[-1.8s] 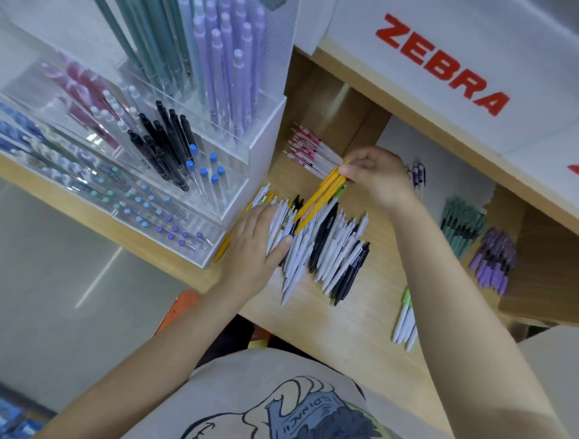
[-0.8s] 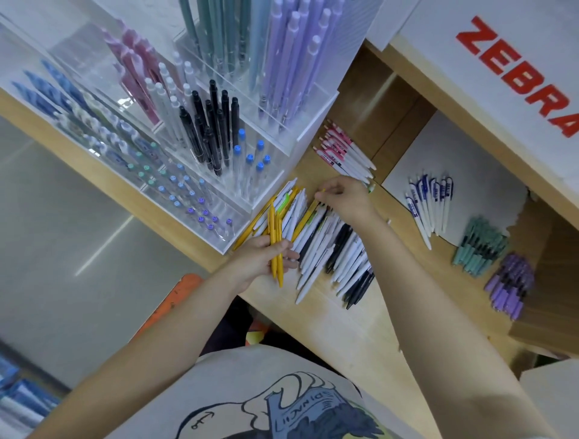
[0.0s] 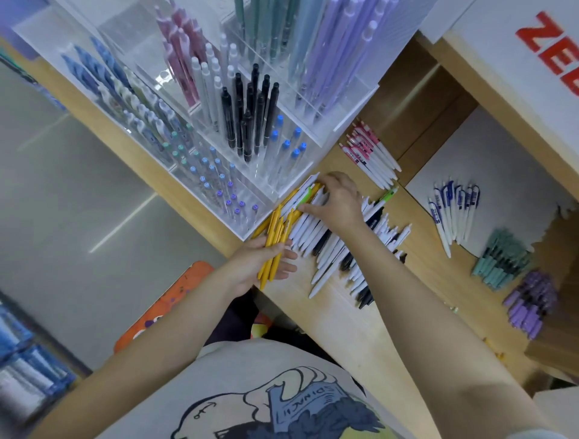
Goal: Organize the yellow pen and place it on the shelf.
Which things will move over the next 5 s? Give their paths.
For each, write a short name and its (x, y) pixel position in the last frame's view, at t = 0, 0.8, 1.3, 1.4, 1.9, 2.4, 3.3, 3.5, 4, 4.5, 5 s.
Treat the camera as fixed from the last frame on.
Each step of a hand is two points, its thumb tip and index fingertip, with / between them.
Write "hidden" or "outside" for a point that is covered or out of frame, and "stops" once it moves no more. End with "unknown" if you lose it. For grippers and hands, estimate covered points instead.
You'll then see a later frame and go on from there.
bunch of yellow pens: (274, 246) (273, 245) (273, 245) (272, 243) (274, 242) (279, 241) (304, 238) (314, 236) (320, 233) (290, 242) (297, 242)
bunch of green and white pens: hidden hidden hidden hidden hidden hidden hidden hidden (356, 230) (304, 251) (309, 245)
left hand: (283, 245)/(292, 245) (285, 238)/(291, 246) (286, 232)/(294, 243) (287, 234)/(292, 244) (288, 232)/(293, 242) (290, 228)/(298, 239) (323, 238)/(324, 241) (333, 240)/(331, 242) (344, 235)/(344, 234) (314, 253)/(313, 250) (323, 241)/(326, 242)
right hand: (299, 206)/(316, 182) (311, 190)/(320, 188) (325, 186)/(328, 189) (307, 194)/(312, 195) (302, 209)/(333, 181) (301, 206)/(323, 184) (392, 198)/(386, 192) (375, 201)/(374, 198) (360, 218)/(378, 193) (340, 213)/(350, 204) (356, 211)/(360, 211)

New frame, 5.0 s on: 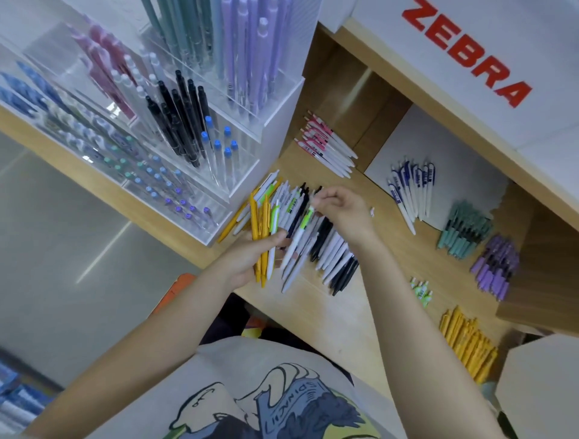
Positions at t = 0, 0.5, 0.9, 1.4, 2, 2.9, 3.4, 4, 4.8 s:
bunch of yellow pens: (260, 239) (249, 247) (246, 256) (243, 264) (236, 278) (328, 266) (383, 282) (396, 316) (381, 295)
bunch of green and white pens: (272, 241) (263, 251) (259, 260) (262, 266) (250, 276) (359, 289) (424, 306) (440, 347) (417, 315)
left hand: (285, 235)/(289, 235) (275, 247)/(276, 247) (273, 254)/(276, 254) (270, 261)/(272, 261) (259, 272)/(263, 267) (380, 298)/(357, 272) (422, 313)/(423, 301) (440, 345)/(425, 329) (411, 314)/(402, 303)
right hand: (310, 201)/(314, 201) (278, 212)/(299, 188) (325, 190)/(324, 189) (274, 194)/(282, 187) (275, 179)/(284, 169) (369, 227)/(358, 215) (425, 294)/(419, 305) (439, 332)/(436, 332) (412, 302)/(416, 306)

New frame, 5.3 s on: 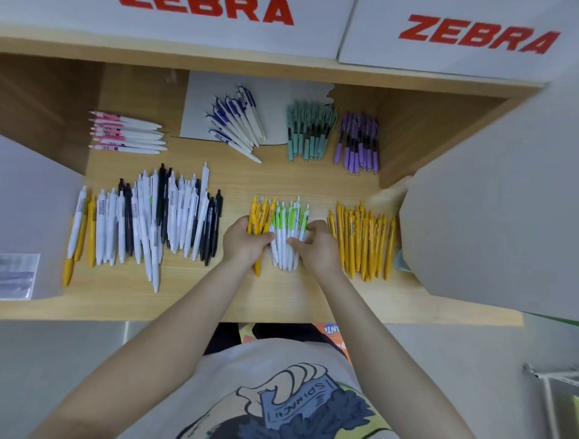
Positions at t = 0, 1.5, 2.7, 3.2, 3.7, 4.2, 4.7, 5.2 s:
bunch of yellow pens: (260, 228) (339, 239) (331, 238) (331, 238) hidden hidden hidden hidden
bunch of green and white pens: (288, 235) (272, 222) (272, 222) (272, 222) (272, 222) hidden hidden hidden
bunch of yellow pens: (86, 232) (86, 232) (86, 232) (86, 232) (86, 232) (86, 232) (62, 245) (71, 263)
left hand: (272, 232)/(266, 228) (339, 237)/(327, 219) (331, 244)/(321, 215) (312, 229)/(306, 207) (113, 263)/(88, 241) (121, 262)/(91, 241) (74, 251)/(47, 235) (83, 269)/(86, 277)
right hand: (291, 238)/(309, 226) (357, 252)/(374, 245) (349, 249)/(373, 228) (343, 235)/(364, 211) (157, 214)/(168, 195) (87, 229)/(97, 196) (60, 216)/(66, 208) (76, 235)/(93, 186)

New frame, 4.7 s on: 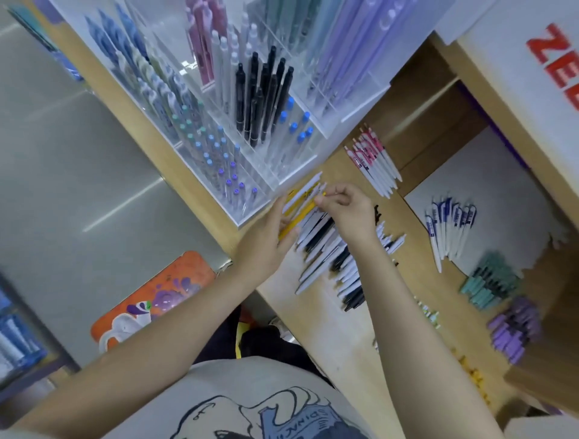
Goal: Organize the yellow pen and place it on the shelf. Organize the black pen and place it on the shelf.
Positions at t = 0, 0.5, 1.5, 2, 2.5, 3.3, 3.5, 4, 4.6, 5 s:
bunch of yellow pens: (299, 217) (271, 220) (256, 248) (255, 247) (343, 263) (460, 404) (450, 394) (442, 387) stops
yellow pen: hidden (279, 201) (278, 203) (289, 200) (361, 274) (472, 415) (460, 411) (463, 416) hidden hidden
left hand: (298, 226)/(289, 195) (271, 230)/(269, 238) (261, 245)/(267, 245) (262, 243)/(269, 242) (354, 270)/(356, 268) (463, 420)/(461, 414) (459, 406)/(450, 386) (448, 388)/(443, 354) (444, 390)/(442, 350) (443, 338)/(438, 320)
right hand: (316, 197)/(323, 195) (287, 202)/(322, 176) (283, 197)/(301, 182) (293, 188)/(309, 184) (391, 252)/(386, 247) (479, 428)/(476, 421) (470, 422)/(470, 420) (470, 426)/(474, 419) (464, 420)/(481, 421) (471, 384)/(482, 377)

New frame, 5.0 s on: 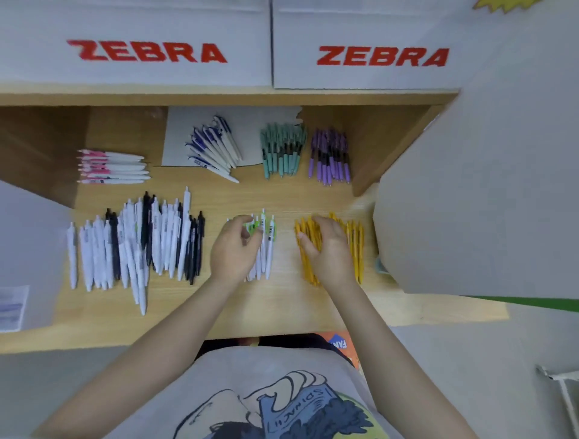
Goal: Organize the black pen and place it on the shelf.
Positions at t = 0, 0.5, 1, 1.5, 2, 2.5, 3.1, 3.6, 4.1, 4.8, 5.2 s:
green and white pen: hidden hidden (117, 231) (117, 231) (109, 219) (191, 225) (267, 244) (259, 237) stops
left hand: (257, 227)/(251, 217) (155, 254)/(137, 227) (137, 259)/(120, 233) (129, 257)/(102, 231) (120, 251)/(106, 230) (195, 239)/(198, 240) (242, 247)/(230, 228) (217, 245)/(213, 234) (136, 283)/(125, 277) (138, 238)/(130, 228) (146, 239)/(132, 233)
right hand: (301, 234)/(314, 219) (178, 242)/(185, 208) (146, 223)/(155, 200) (123, 236)/(131, 202) (117, 213)/(112, 188) (196, 223)/(200, 230) (264, 241)/(276, 233) (266, 239)/(275, 226) (184, 248)/(202, 230) (182, 236)/(200, 217) (181, 230)/(189, 225)

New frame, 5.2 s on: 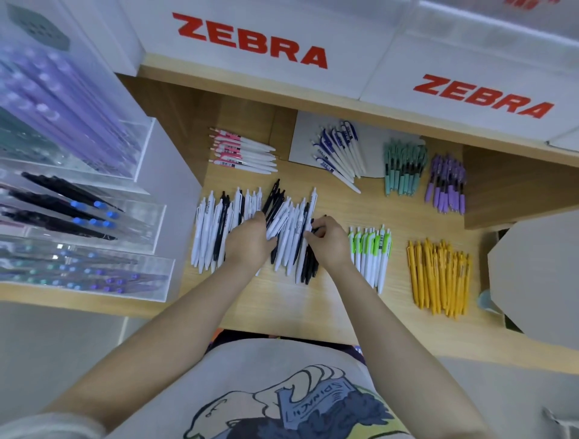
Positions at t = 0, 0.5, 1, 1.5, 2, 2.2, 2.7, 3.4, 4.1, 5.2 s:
white pen: (294, 237) (284, 246) (294, 244) hidden hidden hidden hidden hidden hidden hidden
bunch of black pens: (272, 201) (272, 201) (272, 201) (272, 201) (272, 201) (272, 201) (256, 222) (244, 240) (256, 229) (230, 241)
black pen: hidden hidden hidden (284, 238) (284, 238) (284, 238) (284, 238) (284, 238) (284, 238) (261, 220)
left hand: (273, 233)/(258, 224) (285, 241)/(284, 236) (259, 230)/(257, 224) (242, 223)/(231, 210) (251, 236)/(251, 215) (252, 233)/(246, 206) (252, 225)/(257, 227) (243, 228)/(249, 227) (258, 214)/(265, 216) (237, 233)/(240, 227)
right hand: (307, 231)/(313, 227) (293, 225)/(294, 225) (298, 234)/(303, 239) (281, 233)/(286, 243) (270, 206)/(284, 185) (264, 203)/(277, 191) (270, 194)/(278, 183) (268, 206)/(278, 193) (254, 195)/(261, 194) (267, 192)/(276, 182)

